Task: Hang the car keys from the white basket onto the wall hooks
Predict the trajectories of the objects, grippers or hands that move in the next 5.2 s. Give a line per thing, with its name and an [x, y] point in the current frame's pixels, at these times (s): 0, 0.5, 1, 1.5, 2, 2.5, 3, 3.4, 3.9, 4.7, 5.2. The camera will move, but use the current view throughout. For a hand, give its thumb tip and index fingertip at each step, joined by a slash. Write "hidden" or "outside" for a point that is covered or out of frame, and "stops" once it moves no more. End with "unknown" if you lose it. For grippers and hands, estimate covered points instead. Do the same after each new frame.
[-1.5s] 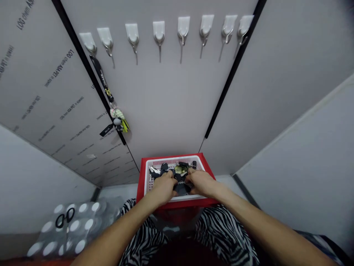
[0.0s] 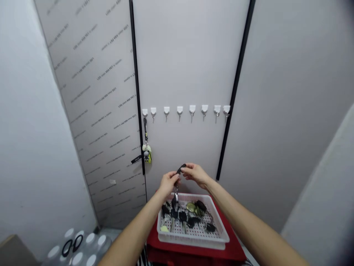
black car fob with leather strap: [176, 191] [164, 154] [157, 146] stops
key bunch with olive-gold charms: [194, 208] [194, 208] [194, 208] [194, 208] [194, 208] [193, 207] [190, 197] [187, 188] [185, 190] [177, 187] [167, 135]
left hand: [181, 175]/[181, 176] [162, 131]/[162, 135] [156, 124]/[156, 128] [165, 166]/[167, 164] [179, 214]/[181, 212] [181, 210]/[184, 207] [187, 204]/[190, 199] [187, 196]/[186, 193] [182, 186]/[182, 189] [176, 180]/[174, 176] [165, 131]/[168, 128]
right hand: [182, 169]/[182, 169] [158, 127]/[157, 130] [152, 119]/[151, 124] [174, 159]/[173, 162] [196, 213]/[192, 207] [196, 209]/[192, 203] [190, 189]/[188, 182] [195, 177]/[194, 172] [194, 179]/[192, 172] [179, 178]/[180, 181] [169, 124]/[169, 124]

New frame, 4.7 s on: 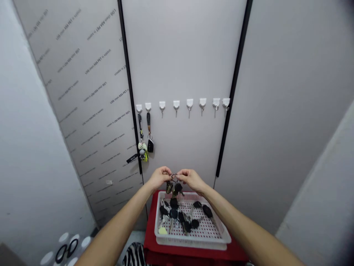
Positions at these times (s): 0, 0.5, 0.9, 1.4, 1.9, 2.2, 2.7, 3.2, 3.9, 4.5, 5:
key bunch with olive-gold charms: [174, 186] [163, 131] [163, 124] [163, 128] stops
black keys with metal clip: hidden hidden hidden [185, 219] [185, 219] [185, 219] [185, 219] [184, 211] [186, 201] [180, 200] [181, 127]
left hand: [173, 179]/[171, 175] [161, 127]/[163, 124] [160, 122]/[162, 116] [166, 165]/[168, 160] [173, 206]/[175, 199] [173, 201]/[176, 202] [176, 216]/[180, 216] [174, 200]/[178, 201] [181, 208]/[183, 198] [179, 181]/[182, 180] [178, 135]/[180, 130]
right hand: [176, 177]/[177, 180] [164, 119]/[164, 120] [163, 113]/[162, 112] [176, 160]/[174, 161] [184, 208]/[182, 206] [190, 204]/[185, 205] [188, 213]/[181, 214] [185, 215]/[179, 209] [189, 197]/[188, 199] [179, 188]/[177, 190] [177, 117]/[176, 121]

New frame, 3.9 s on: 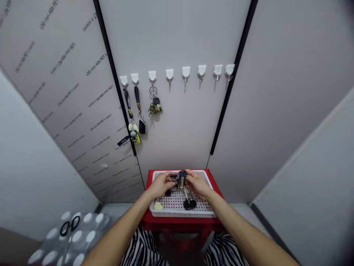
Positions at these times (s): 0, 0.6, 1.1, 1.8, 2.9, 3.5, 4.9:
black keys with metal clip: [180, 179] [174, 179] [174, 102] [170, 108] stops
black-headed keys on ring: hidden hidden [173, 184] [173, 184] [176, 186] [179, 178] [185, 94]
left hand: [175, 185]/[177, 176] [173, 161]/[176, 159] [170, 110]/[174, 104] [169, 166]/[173, 162] [175, 181]/[174, 178] [175, 179]/[176, 177] [168, 167]/[173, 161]
right hand: [183, 175]/[183, 177] [173, 168]/[170, 169] [170, 89]/[169, 95] [179, 156]/[176, 157] [178, 182]/[173, 182] [183, 171]/[183, 175] [186, 140]/[183, 137]

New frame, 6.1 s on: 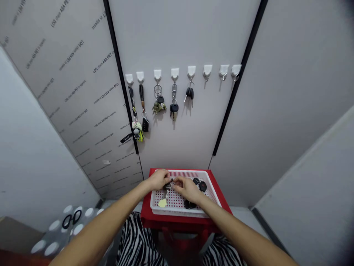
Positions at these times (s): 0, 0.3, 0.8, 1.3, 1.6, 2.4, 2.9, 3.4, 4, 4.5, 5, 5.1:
bunch of small black keys: [169, 184] [170, 182] [176, 174] [177, 172] [178, 168] [189, 146] [210, 88] [205, 92] stops
large black keys on ring: [200, 185] [200, 185] [200, 185] [200, 185] [200, 185] [200, 185] [200, 185] [200, 185] [198, 185] [192, 180] [187, 177] [187, 176]
left hand: [169, 180]/[168, 182] [173, 175]/[172, 179] [175, 176]/[175, 175] [175, 170]/[179, 170] [177, 162]/[179, 161] [188, 140]/[186, 137] [208, 101]/[208, 88] [202, 112]/[201, 98] [194, 197]/[195, 189] [190, 181]/[192, 174] [189, 167]/[191, 168] [189, 167]/[191, 168]
right hand: [174, 188]/[172, 183] [174, 185]/[171, 181] [178, 175]/[176, 173] [182, 169]/[179, 172] [181, 166]/[178, 167] [192, 139]/[193, 143] [214, 82]/[214, 84] [213, 86]/[208, 88] [201, 189]/[196, 184] [193, 172]/[189, 171] [192, 168]/[188, 170] [192, 168]/[187, 170]

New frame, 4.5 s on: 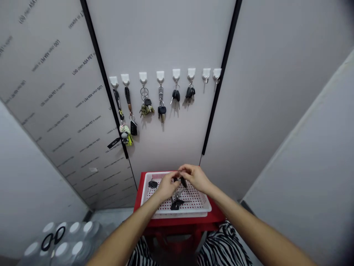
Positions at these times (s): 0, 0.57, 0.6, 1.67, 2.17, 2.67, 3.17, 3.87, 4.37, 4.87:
large black keys on ring: [182, 181] [177, 179] [177, 178] [208, 107] [204, 91] [204, 97] stops
black and silver keys on ring: [177, 203] [177, 203] [177, 203] [177, 203] [177, 203] [177, 203] [177, 191] [177, 181] [198, 132] [219, 88]
left hand: [180, 182]/[182, 176] [179, 168]/[181, 170] [179, 168]/[181, 169] unknown
right hand: [182, 174]/[179, 173] [181, 170]/[178, 172] [181, 170]/[177, 172] [207, 95]/[208, 98] [210, 78]/[209, 78] [211, 97]/[209, 92] unknown

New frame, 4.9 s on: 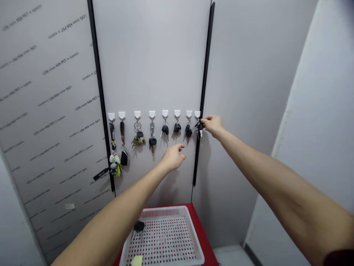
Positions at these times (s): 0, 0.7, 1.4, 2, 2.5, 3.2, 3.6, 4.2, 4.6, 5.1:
lanyard keychain with green charms: [114, 159] [114, 159] [114, 159] [117, 145] [101, 112] [118, 153] [103, 125] [150, 218] [150, 212] [150, 212]
black car fob with leather strap: [124, 156] [124, 156] [124, 156] [125, 155] [112, 125] [125, 165] [106, 147] [158, 219] [159, 215] [159, 215]
key bunch with olive-gold charms: [138, 138] [138, 138] [138, 138] [139, 137] [133, 121] [129, 136] [157, 190] hidden hidden hidden
black keys with metal clip: [153, 141] [153, 141] [153, 141] [153, 141] [153, 141] [153, 141] [153, 141] [153, 141] [153, 135] [153, 124]
black-headed keys on ring: [165, 130] [165, 130] [165, 130] [165, 130] [165, 130] [165, 130] [165, 130] [165, 130] [166, 129] [159, 122]
left hand: [184, 156]/[184, 147] [168, 172]/[169, 164] [138, 156]/[123, 136] [125, 150]/[115, 145] [106, 114]/[108, 111] [121, 147]/[121, 145] [109, 128]/[111, 124] [150, 230]/[158, 218] [155, 136]/[151, 133] [153, 116]/[154, 121]
right hand: [201, 121]/[200, 122] [198, 144]/[194, 143] [146, 154]/[162, 130] [134, 140]/[140, 130] [136, 112]/[131, 113] [133, 131]/[130, 135] [156, 177]/[156, 182] [167, 160]/[164, 160] [163, 130]/[164, 129] [158, 125]/[156, 128]

